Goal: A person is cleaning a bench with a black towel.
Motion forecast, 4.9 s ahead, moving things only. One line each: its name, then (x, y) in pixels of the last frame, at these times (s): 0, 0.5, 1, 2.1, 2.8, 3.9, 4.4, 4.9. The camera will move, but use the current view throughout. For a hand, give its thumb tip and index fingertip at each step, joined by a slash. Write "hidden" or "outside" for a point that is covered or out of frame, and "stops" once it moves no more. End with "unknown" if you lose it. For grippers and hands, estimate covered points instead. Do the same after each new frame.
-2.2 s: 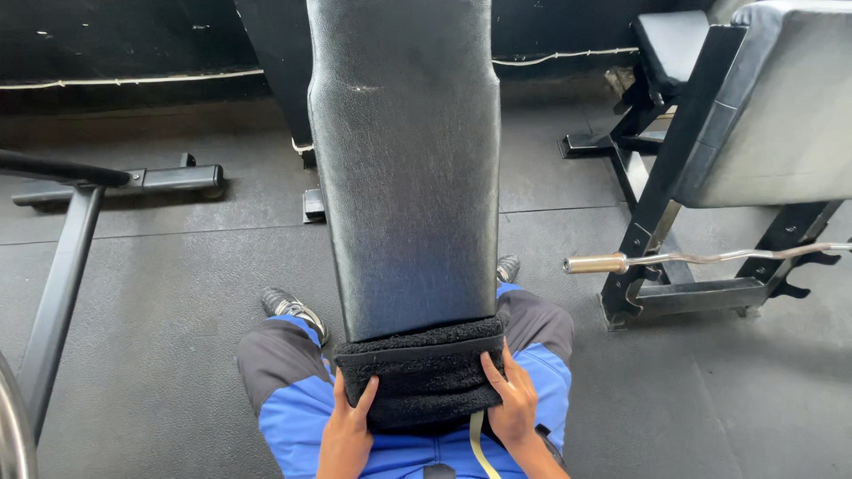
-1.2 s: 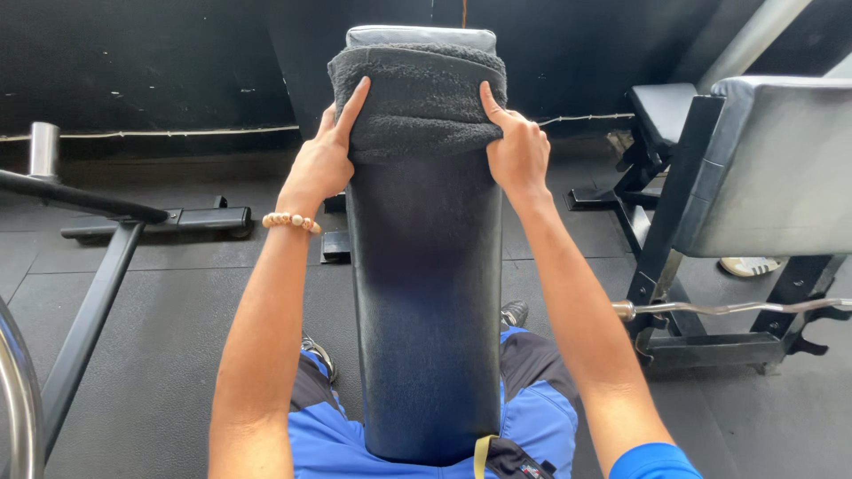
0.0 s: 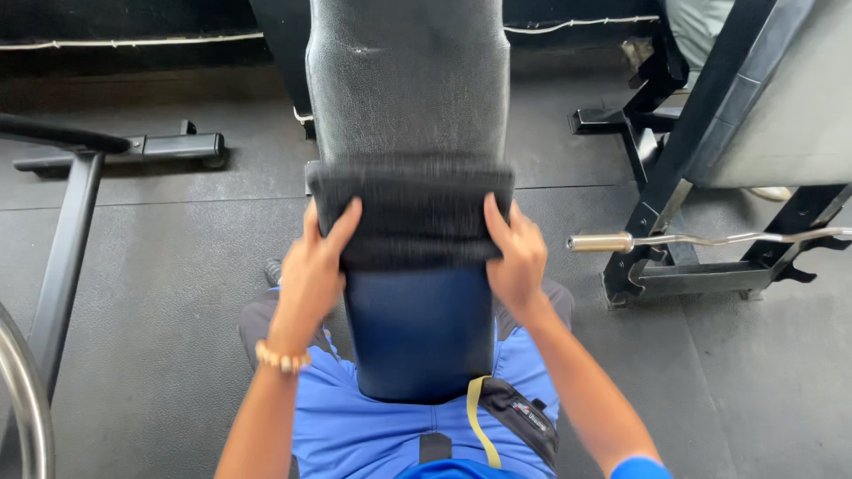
black towel: (413, 213) outside (412, 183) (428, 360) (395, 1) (423, 361) (416, 313) (397, 59)
left hand: (327, 277)/(364, 212) (286, 76)/outside (320, 262)/(350, 195) (354, 342)/(342, 347) outside (333, 333)/(340, 351) (321, 288)/(327, 305) outside/(270, 35)
right hand: (504, 232)/(486, 210) (521, 52)/outside (515, 237)/(488, 190) (481, 328)/(508, 329) outside (490, 333)/(501, 330) (504, 286)/(505, 292) outside/(521, 2)

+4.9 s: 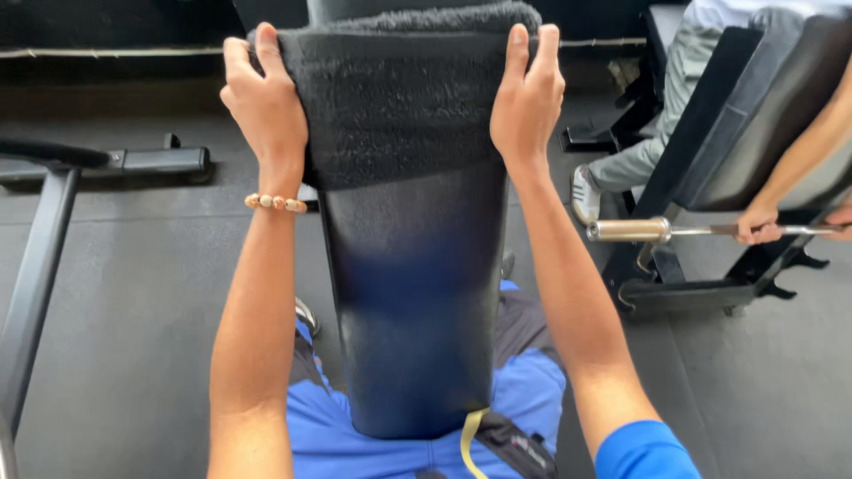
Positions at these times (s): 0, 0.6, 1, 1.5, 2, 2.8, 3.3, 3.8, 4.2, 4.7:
black towel: (399, 98) (411, 297) (418, 400) (397, 77) (405, 173) (412, 268) (402, 110) (419, 370) (419, 377) (399, 74)
left hand: (260, 31)/(267, 72) (304, 275)/(310, 297) (328, 376)/(327, 375) (254, 10)/(258, 41) (285, 141)/(285, 158) (292, 237)/(299, 250) (253, 62)/(265, 97) (313, 344)/(322, 354) (312, 335)/(321, 347) outside/(249, 37)
right hand: (525, 39)/(526, 44) (509, 269)/(517, 262) (506, 372)/(512, 361) (527, 23)/(523, 42) (533, 143)/(521, 154) (531, 223)/(521, 242) (545, 68)/(530, 98) (520, 339)/(506, 345) (521, 324)/(509, 333) (541, 9)/(534, 57)

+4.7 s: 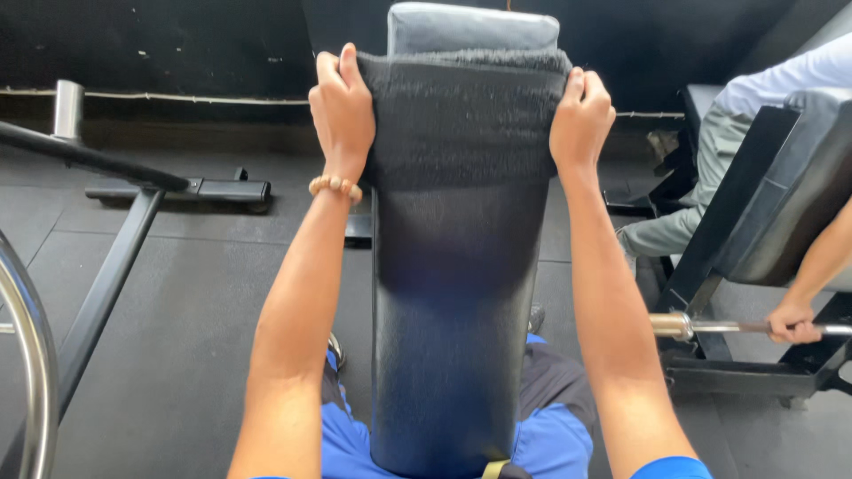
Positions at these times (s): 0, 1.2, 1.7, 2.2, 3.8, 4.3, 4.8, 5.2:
black towel: (462, 117) (445, 429) (472, 115) (466, 84) (476, 78) (468, 159) (447, 425) (462, 238)
left hand: (351, 50)/(353, 82) (352, 397)/(358, 400) (359, 48)/(363, 79) (348, 35)/(367, 49) (371, 63)/(366, 98) (360, 124)/(368, 139) (359, 377)/(361, 375) (344, 187)/(361, 224)
right hand: (583, 75)/(575, 112) (543, 396)/(532, 413) (595, 92)/(590, 123) (582, 48)/(573, 75) unknown

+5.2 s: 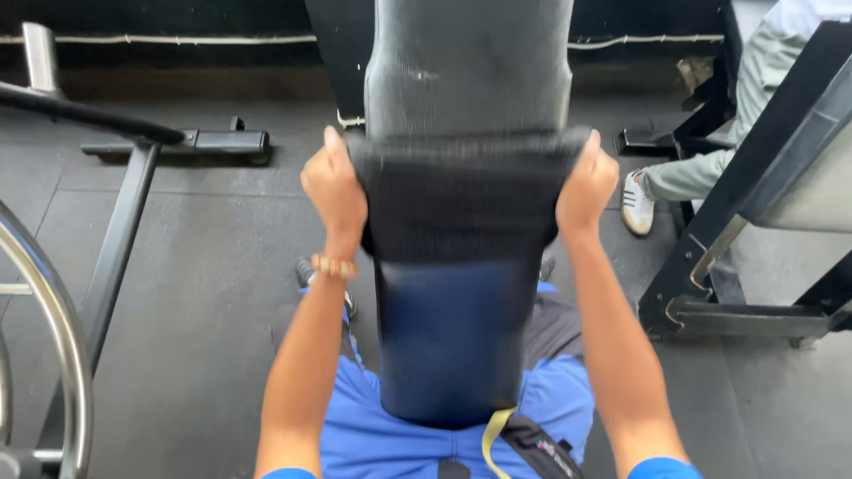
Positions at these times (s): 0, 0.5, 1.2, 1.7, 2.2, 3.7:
black towel: (463, 196) (469, 53) (454, 361) (456, 257) (455, 72) (470, 39)
left hand: (330, 143)/(353, 184) (321, 25)/(340, 28) (360, 332)/(356, 306) (333, 205)/(353, 242) (312, 46)/(331, 44) outside/(332, 11)
right hand: (600, 147)/(571, 183) outside/(617, 15) (546, 325)/(544, 324) (569, 210)/(556, 230) (617, 7)/(613, 62) outside/(613, 11)

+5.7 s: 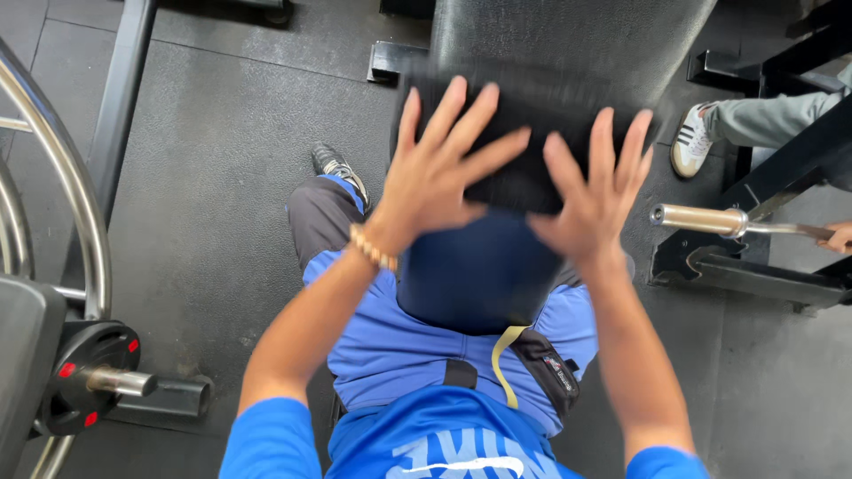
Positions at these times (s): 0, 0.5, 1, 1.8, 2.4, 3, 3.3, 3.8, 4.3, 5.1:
black towel: (516, 149) (535, 98) (559, 33) (513, 167) outside (523, 162) (476, 279) (567, 48) outside (478, 290)

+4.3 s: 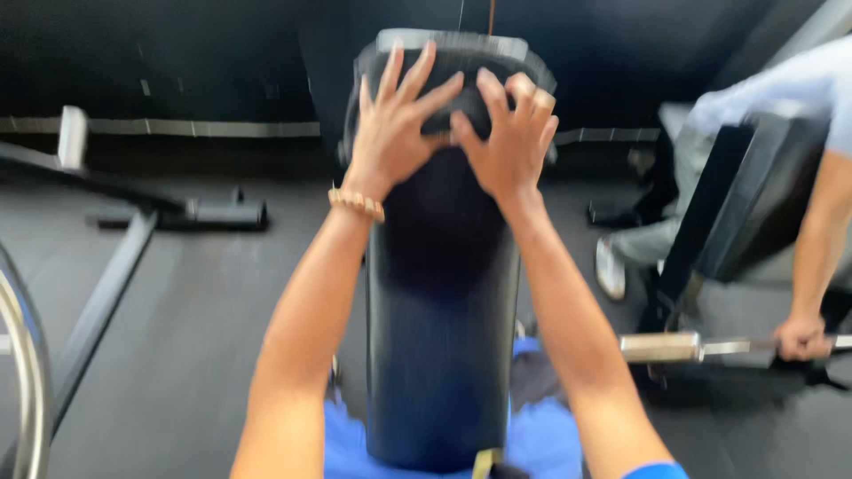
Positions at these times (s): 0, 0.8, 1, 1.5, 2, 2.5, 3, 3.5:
black towel: (450, 87) (439, 398) (442, 386) (442, 361) (447, 367) (424, 374) (430, 376) (441, 372)
left hand: (461, 146)/(468, 81) (435, 440)/(434, 405) (439, 404)/(436, 370) (435, 354)/(416, 324) (419, 370)/(390, 367) (362, 374)/(338, 384) (347, 368)/(337, 372) (346, 356)/(339, 364)
right hand: (459, 119)/(486, 74) (473, 407)/(482, 437) (477, 378)/(485, 408) (467, 351)/(488, 331) (477, 341)/(499, 338) (476, 320)/(485, 315) (506, 303)/(511, 320) (540, 296)/(529, 328)

